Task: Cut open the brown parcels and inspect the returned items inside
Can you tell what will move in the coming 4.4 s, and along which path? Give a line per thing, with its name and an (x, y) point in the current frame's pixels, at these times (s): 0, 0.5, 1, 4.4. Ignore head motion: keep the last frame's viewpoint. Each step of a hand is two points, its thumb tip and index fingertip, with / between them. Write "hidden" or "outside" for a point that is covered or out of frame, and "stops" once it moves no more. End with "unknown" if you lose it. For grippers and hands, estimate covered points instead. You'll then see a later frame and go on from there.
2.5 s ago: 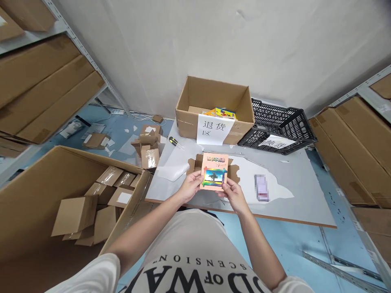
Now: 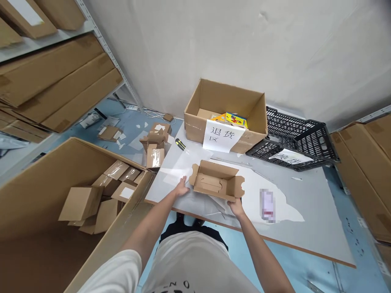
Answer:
open empty cardboard mailer box: hidden (164, 166) (89, 131) hidden

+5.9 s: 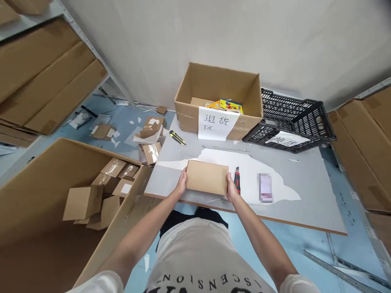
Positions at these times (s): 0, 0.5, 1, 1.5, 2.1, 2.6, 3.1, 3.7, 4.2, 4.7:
left hand: (185, 171)/(189, 166) (194, 166)/(196, 163) (195, 167)/(194, 164) (192, 171)/(193, 167) (196, 185)/(195, 174) (193, 173)/(194, 174) (195, 171)/(195, 167) (193, 172)/(194, 168) (191, 182)/(192, 172) (192, 175)/(194, 170)

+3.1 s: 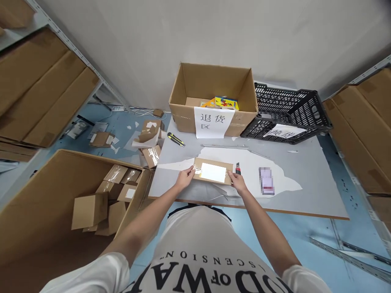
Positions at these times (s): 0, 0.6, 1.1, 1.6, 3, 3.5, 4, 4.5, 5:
left hand: (195, 171)/(195, 167) (193, 172)/(194, 168) (193, 182)/(193, 172) (193, 175)/(194, 170) (196, 169)/(195, 166) (196, 169)/(195, 167) (196, 181)/(195, 173) (193, 173)/(195, 169) (193, 173)/(193, 167)
right hand: (228, 172)/(225, 174) (228, 172)/(225, 173) (225, 187)/(228, 175) (229, 178)/(227, 172) (228, 169)/(225, 173) (228, 169)/(225, 173) (226, 187)/(227, 175) (230, 178)/(229, 172) (229, 173)/(228, 173)

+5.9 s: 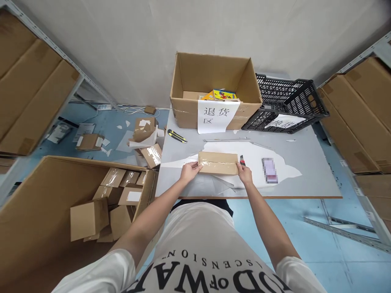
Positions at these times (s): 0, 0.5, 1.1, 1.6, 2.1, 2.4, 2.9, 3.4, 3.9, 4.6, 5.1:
red and black utility knife: (243, 162) (242, 165) (242, 154) (214, 161) (212, 159) (213, 159) (221, 161) (245, 162) (252, 166) (257, 170) (250, 170)
left hand: (203, 167)/(201, 163) (204, 172)/(200, 159) (212, 184)/(216, 171) (212, 186)/(216, 170) (212, 189)/(216, 170) (210, 189)/(216, 171) (210, 188)/(216, 171) (210, 187)/(216, 171) (211, 188)/(216, 171) (211, 185)/(216, 171) (223, 179)/(221, 156)
right hand: (239, 163)/(236, 167) (240, 175)/(245, 167) (243, 162)/(242, 154) (219, 165)/(213, 159) (218, 163)/(212, 157) (220, 163)/(213, 158) (227, 164)/(221, 160) (251, 166)/(242, 162) (262, 169)/(253, 164) (264, 177)/(260, 167) (252, 175)/(252, 166)

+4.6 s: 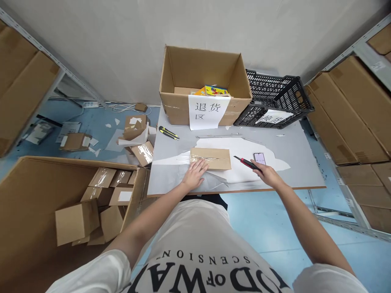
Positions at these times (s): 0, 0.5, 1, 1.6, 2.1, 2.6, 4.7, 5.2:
red and black utility knife: (248, 164) (242, 165) (241, 165) (240, 165) (242, 168) (242, 176) (237, 142) (221, 133)
left hand: (204, 180)/(209, 166) (215, 174)/(213, 151) (216, 173)/(214, 150) (217, 172)/(214, 150) (218, 169)/(214, 151) (217, 169)/(214, 150) (195, 160)/(193, 159) (203, 176)/(201, 174)
right hand: (255, 170)/(251, 161) (243, 169)/(243, 160) (243, 169)/(243, 161) (242, 169)/(241, 162) (245, 171)/(242, 164) (246, 180)/(243, 172) (238, 146)/(237, 139) (223, 135)/(221, 131)

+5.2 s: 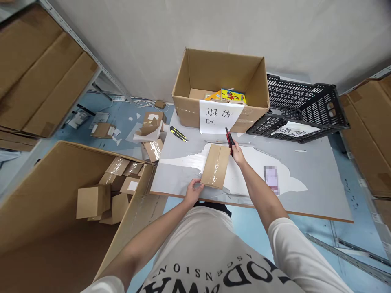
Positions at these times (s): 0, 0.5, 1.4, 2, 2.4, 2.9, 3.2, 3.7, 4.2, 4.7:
red and black utility knife: (230, 141) (232, 142) (231, 190) (235, 186) (241, 157) (237, 156) (241, 158) (244, 180) (244, 179) (245, 189)
left hand: (204, 184)/(202, 181) (206, 185)/(203, 183) (216, 148)/(216, 146) (212, 148)/(212, 147) (196, 158)/(195, 158) (195, 167)/(194, 166) (195, 167)/(191, 164) (215, 181)/(218, 153) stops
right hand: (232, 144)/(231, 138) (234, 147)/(234, 140) (233, 194)/(229, 192) (237, 188)/(232, 188) (242, 158)/(240, 162) (239, 157)/(236, 160) (244, 161)/(240, 160) (245, 188)/(246, 178) (245, 184)/(245, 174) (246, 192)/(242, 182)

